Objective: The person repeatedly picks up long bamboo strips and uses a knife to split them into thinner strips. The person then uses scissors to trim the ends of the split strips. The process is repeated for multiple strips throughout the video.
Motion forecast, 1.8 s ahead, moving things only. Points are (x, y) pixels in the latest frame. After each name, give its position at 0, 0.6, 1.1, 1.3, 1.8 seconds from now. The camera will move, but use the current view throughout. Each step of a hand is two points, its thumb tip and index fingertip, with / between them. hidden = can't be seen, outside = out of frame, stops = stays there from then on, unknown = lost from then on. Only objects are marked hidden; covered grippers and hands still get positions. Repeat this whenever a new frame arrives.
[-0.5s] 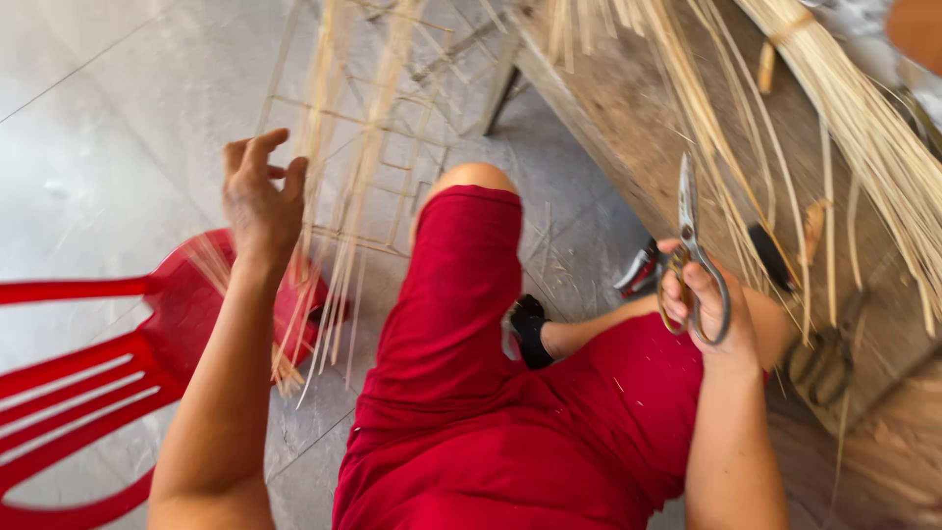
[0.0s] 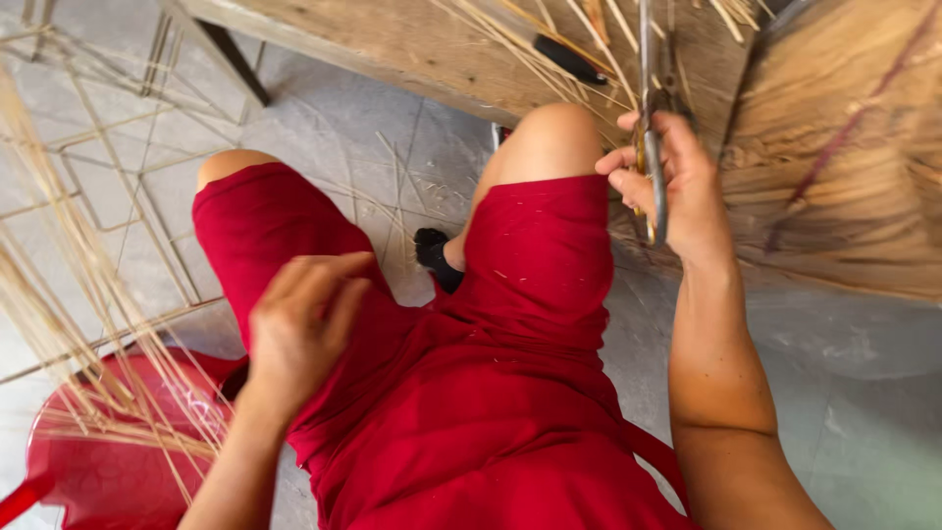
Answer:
grey-handled metal scissors: (649, 132) (793, 118) (676, 136) (570, 166) (476, 134)
left hand: (359, 282)/(358, 262) (306, 163)/(291, 140) (392, 153)/(351, 103) (563, 335)/(540, 240) (386, 217)/(393, 188)
right hand: (616, 177)/(630, 122) (734, 114)/(772, 85) (635, 177)/(658, 136) (548, 195)/(563, 151) (490, 179)/(502, 134)

